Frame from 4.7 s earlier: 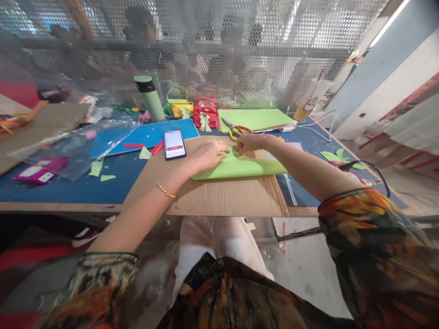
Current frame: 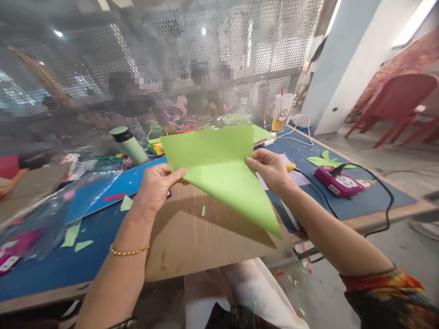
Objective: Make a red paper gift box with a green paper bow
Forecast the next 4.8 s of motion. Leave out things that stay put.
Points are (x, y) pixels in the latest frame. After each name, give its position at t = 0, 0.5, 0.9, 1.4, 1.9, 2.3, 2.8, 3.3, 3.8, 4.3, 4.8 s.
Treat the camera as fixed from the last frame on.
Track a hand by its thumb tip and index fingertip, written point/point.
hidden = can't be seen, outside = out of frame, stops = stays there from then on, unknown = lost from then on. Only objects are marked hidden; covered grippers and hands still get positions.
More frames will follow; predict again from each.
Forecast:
green paper sheet: (218, 172) (216, 172) (225, 180) (229, 185) (229, 185) (230, 187) (230, 189) (231, 189) (232, 191) (202, 147) (209, 205)
left hand: (189, 171)/(184, 173) (187, 176)/(184, 176) (181, 172)/(172, 152) (181, 171)/(177, 167) (176, 171)/(178, 168) (175, 172)/(181, 170) (173, 172)/(182, 173) (172, 171)/(177, 173) (175, 174)/(181, 173) (159, 159)/(165, 163) (176, 230)/(178, 237)
right hand: (241, 159)/(253, 163) (236, 164)/(249, 164) (238, 166)/(249, 157) (242, 162)/(244, 158) (246, 161)/(245, 160) (247, 161)/(246, 161) (246, 161)/(244, 161) (247, 161)/(242, 164) (247, 162)/(245, 167) (229, 150)/(219, 152) (242, 215)/(235, 216)

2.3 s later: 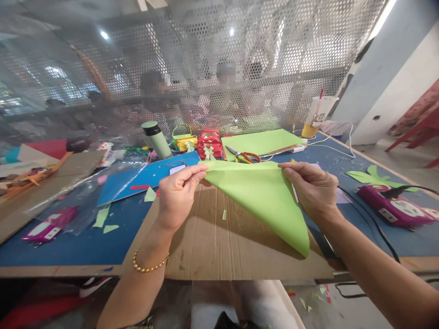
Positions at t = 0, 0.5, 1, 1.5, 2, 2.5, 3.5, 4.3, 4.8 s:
green paper sheet: (259, 194) (260, 196) (260, 197) (259, 198) (232, 147) (232, 210) stops
left hand: (203, 171)/(209, 169) (201, 171)/(210, 172) (200, 169)/(204, 172) (201, 172)/(206, 172) (187, 155)/(191, 160) (196, 230)/(197, 237) (198, 236)/(219, 227) stops
right hand: (280, 168)/(278, 167) (280, 168)/(276, 167) (280, 168)/(274, 170) (280, 168)/(275, 173) (263, 154)/(250, 155) (267, 225)/(257, 225) (249, 235)/(237, 232) (281, 217)/(279, 227) (239, 241)/(235, 240)

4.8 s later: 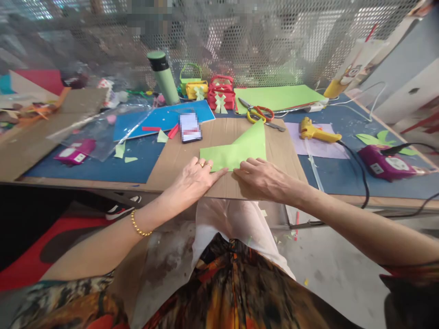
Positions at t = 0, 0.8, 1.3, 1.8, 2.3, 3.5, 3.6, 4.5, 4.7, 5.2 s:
green paper sheet: (239, 152) (239, 150) (237, 152) (239, 153) (240, 153) (253, 173) (254, 173) (251, 169) (256, 169) (262, 168)
small metal knife: (276, 127) (276, 127) (276, 127) (277, 130) (279, 133) (304, 193) (306, 197) (298, 203) (298, 204) (293, 206)
left hand: (206, 172)/(223, 168) (231, 185)/(226, 174) (230, 183)/(226, 169) (232, 191)/(225, 169) (232, 191)/(225, 170) (227, 198)/(234, 182) (227, 197)/(234, 182) (243, 203)/(239, 178) (254, 183)/(241, 179) (259, 177)/(264, 166)
right hand: (241, 178)/(237, 179) (240, 179)/(239, 180) (257, 185)/(253, 181) (277, 125)/(273, 127) (284, 143)/(286, 144) (315, 203)/(309, 201) (314, 205)/(308, 202) (306, 206)/(296, 206) (305, 206)/(295, 205) (300, 206)/(289, 211)

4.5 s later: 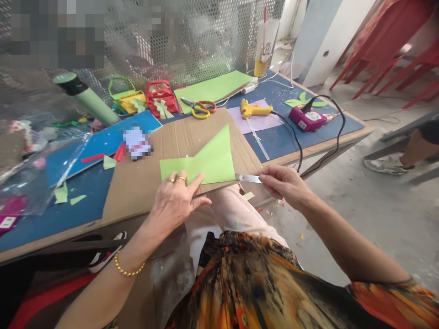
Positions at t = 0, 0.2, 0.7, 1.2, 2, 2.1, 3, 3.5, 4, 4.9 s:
green paper sheet: (208, 164) (213, 161) (218, 158) (218, 158) (217, 160) (218, 160) (217, 158) (215, 162) stops
small metal knife: (250, 178) (251, 178) (248, 182) (241, 182) (230, 187) (229, 187) (241, 181) (246, 156) (247, 156) (221, 189)
left hand: (210, 197)/(201, 175) (213, 175)/(204, 175) (217, 167)/(221, 156) (218, 164)/(222, 155) (218, 164)/(223, 155) (218, 164)/(223, 155) (218, 163)/(223, 154) (199, 165)/(210, 151) (195, 167)/(209, 157) (192, 169)/(205, 160)
right hand: (256, 178)/(253, 181) (256, 178)/(252, 180) (252, 180)/(250, 187) (242, 179)/(251, 190) (234, 184)/(250, 196) (234, 184)/(249, 196) (252, 179)/(258, 190) (256, 155)/(260, 163) (257, 154)/(264, 161) (227, 189)/(234, 194)

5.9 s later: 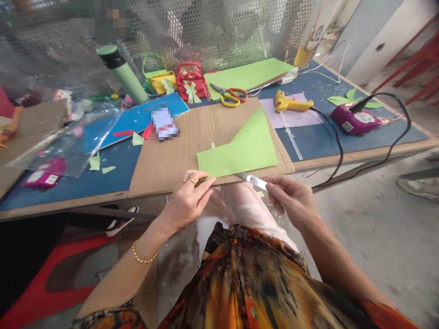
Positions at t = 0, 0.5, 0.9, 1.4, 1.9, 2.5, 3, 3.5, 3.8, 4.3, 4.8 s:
small metal knife: (255, 181) (257, 175) (256, 178) (255, 178) (255, 179) (249, 181) (242, 182) (236, 185) (236, 186) (232, 187) (246, 189)
left hand: (208, 188)/(216, 178) (210, 175)/(218, 175) (210, 175)/(215, 179) (212, 172)/(230, 166) (213, 170)/(236, 165) (213, 171)/(236, 165) (216, 173)/(236, 165) (208, 167)/(235, 165) (208, 166)/(235, 166) (205, 167)/(236, 165) (210, 169)/(235, 166)
right hand: (262, 182)/(261, 184) (264, 174)/(264, 177) (263, 176)/(265, 180) (262, 175)/(263, 180) (262, 176)/(262, 182) (257, 178)/(256, 184) (251, 180)/(250, 186) (244, 184)/(244, 188) (242, 184)/(243, 188) (237, 185)/(237, 189) (260, 188)/(254, 189)

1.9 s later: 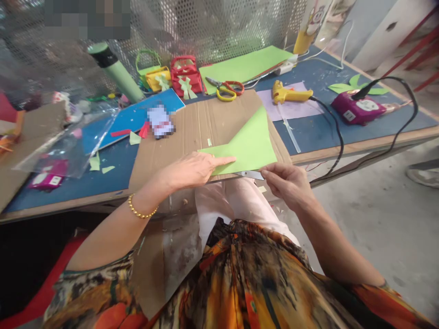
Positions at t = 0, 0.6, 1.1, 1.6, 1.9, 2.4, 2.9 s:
small metal knife: (252, 175) (245, 177) (238, 178) (232, 181) (232, 182) (228, 183) (241, 185)
right hand: (258, 171)/(259, 176) (253, 173)/(253, 179) (247, 176)/(246, 181) (239, 180)/(240, 184) (238, 180)/(239, 184) (232, 181)/(233, 185) (255, 183)/(250, 184)

